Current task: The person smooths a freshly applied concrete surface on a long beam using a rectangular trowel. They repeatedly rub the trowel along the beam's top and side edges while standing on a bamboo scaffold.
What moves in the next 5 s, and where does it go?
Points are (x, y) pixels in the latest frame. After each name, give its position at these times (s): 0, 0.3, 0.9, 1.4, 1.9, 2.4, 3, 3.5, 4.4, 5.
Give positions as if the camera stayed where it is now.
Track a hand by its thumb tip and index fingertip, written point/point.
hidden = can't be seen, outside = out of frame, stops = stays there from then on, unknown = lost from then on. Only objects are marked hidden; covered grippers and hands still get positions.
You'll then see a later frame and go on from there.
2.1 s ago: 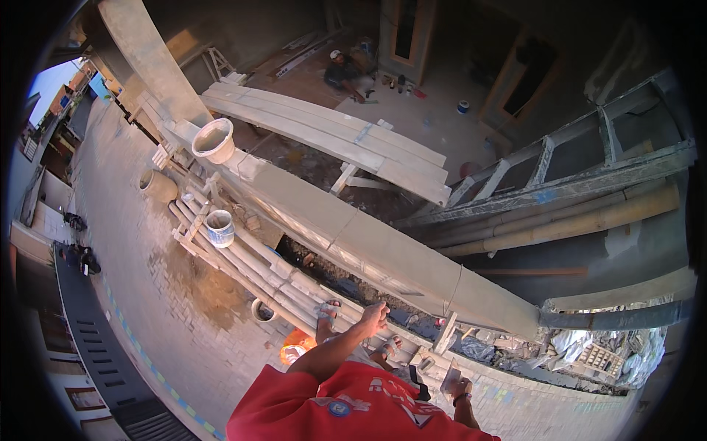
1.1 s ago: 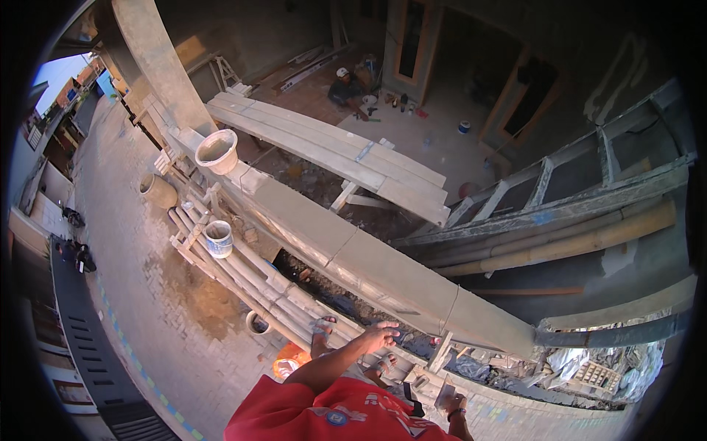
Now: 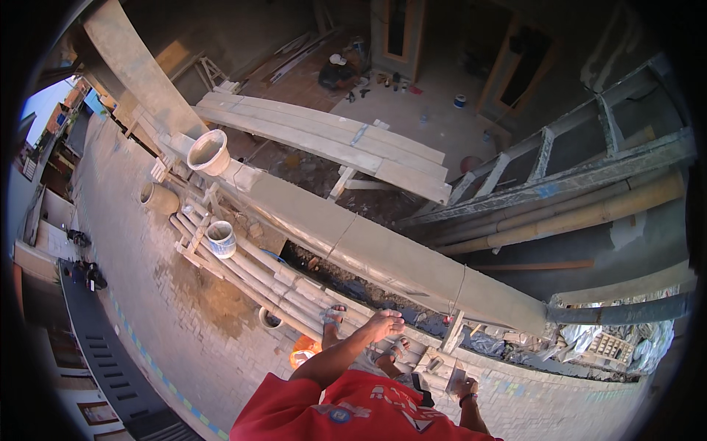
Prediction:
rectangular wooden trowel: (457, 381) (458, 381) (450, 376) (433, 385) (427, 398) (425, 411) (417, 423) (450, 375) (472, 294) (491, 303)
left hand: (395, 320)/(398, 316) (389, 319)/(391, 321) (376, 323)/(380, 321) (363, 316)/(369, 312) (384, 315)/(388, 315) (440, 302)/(439, 316) (478, 269)/(473, 277) (445, 317)/(453, 306) (314, 348)/(312, 343) (313, 343)/(310, 340)
right hand: (456, 380)/(460, 381) (456, 380)/(461, 381) (448, 374)/(453, 375) (432, 383)/(440, 384) (429, 397)/(433, 399) (427, 411)/(430, 412) (417, 425)/(420, 426) (448, 382)/(458, 382) (474, 303)/(487, 292) (481, 308)/(495, 299)

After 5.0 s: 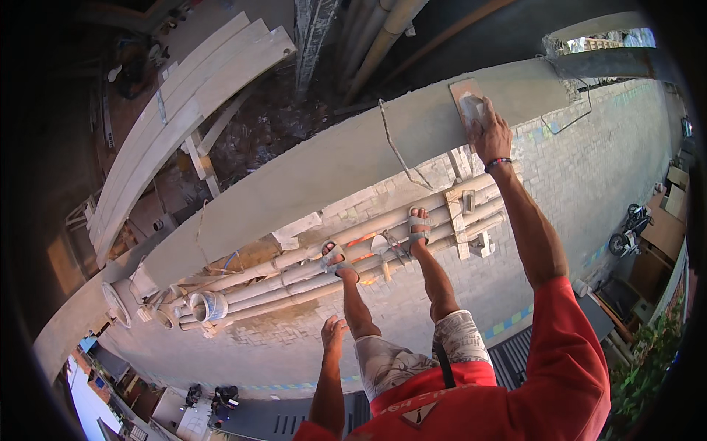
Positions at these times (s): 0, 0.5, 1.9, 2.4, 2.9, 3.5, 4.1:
rectangular wooden trowel: (471, 111) (426, 140) (475, 99) (460, 133) (452, 122) (444, 122) (459, 128)
left hand: (338, 322)/(334, 316) (339, 316)/(335, 311) (352, 319)/(347, 315) (347, 319)/(343, 315) (349, 316)/(345, 312) (343, 305)/(340, 300) (341, 307)/(338, 301)
right hand: (463, 127)/(472, 101) (451, 145)/(454, 117) (480, 116)/(480, 89) (467, 140)/(464, 114) (453, 136)/(450, 108) (445, 139)/(443, 111) (452, 139)/(451, 115)

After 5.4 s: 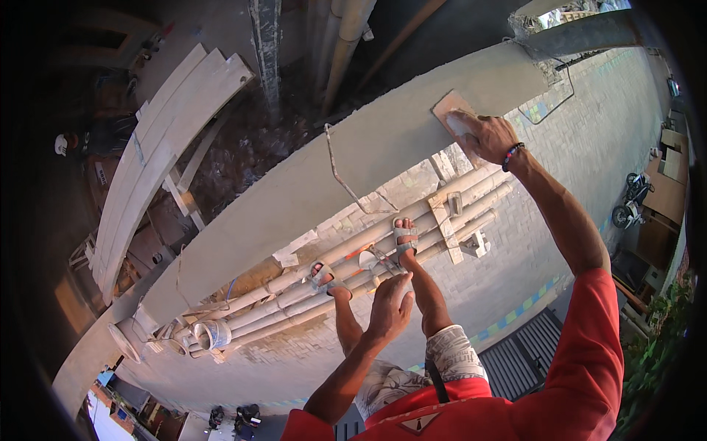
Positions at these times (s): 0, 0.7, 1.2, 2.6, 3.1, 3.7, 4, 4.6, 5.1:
rectangular wooden trowel: (461, 125) (449, 114) (450, 96) (457, 121) (423, 113) (394, 170) (398, 137) (451, 115) (422, 122)
left hand: (410, 295)/(407, 275) (417, 143)/(378, 125) (415, 139)/(380, 120) (352, 331)/(350, 337) (350, 323)/(347, 326) stops
right hand: (464, 131)/(452, 108) (458, 120)/(444, 106) (449, 109)/(437, 93) (452, 129)/(441, 112) (419, 123)/(408, 101) (401, 172)/(387, 157) (408, 149)/(397, 131) (442, 124)/(434, 104) (428, 139)/(417, 121)

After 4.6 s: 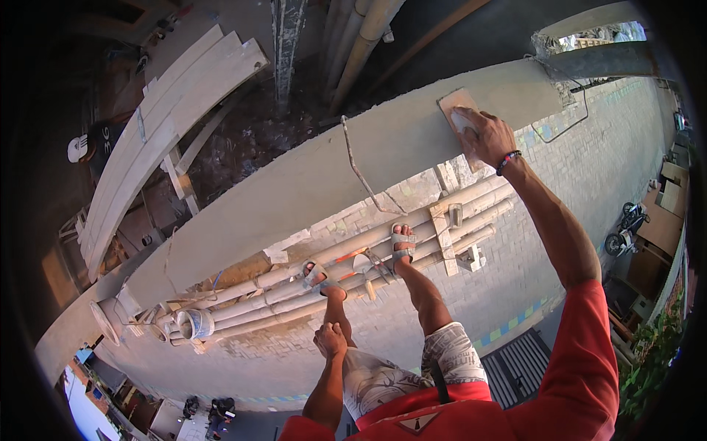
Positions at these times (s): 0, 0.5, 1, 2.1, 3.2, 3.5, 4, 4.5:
rectangular wooden trowel: (465, 125) (436, 129) (456, 140) (458, 105) (468, 133) stops
left hand: (337, 323)/(332, 327) (338, 325)/(334, 329) (335, 326)/(331, 331) (176, 315)/(176, 301) unknown
right hand: (456, 132)/(450, 112) (441, 146)/(432, 126) (471, 140)/(459, 122) (461, 105)/(451, 85) outside outside/(502, 6) outside/(529, 11) (623, 57)/(596, 50)

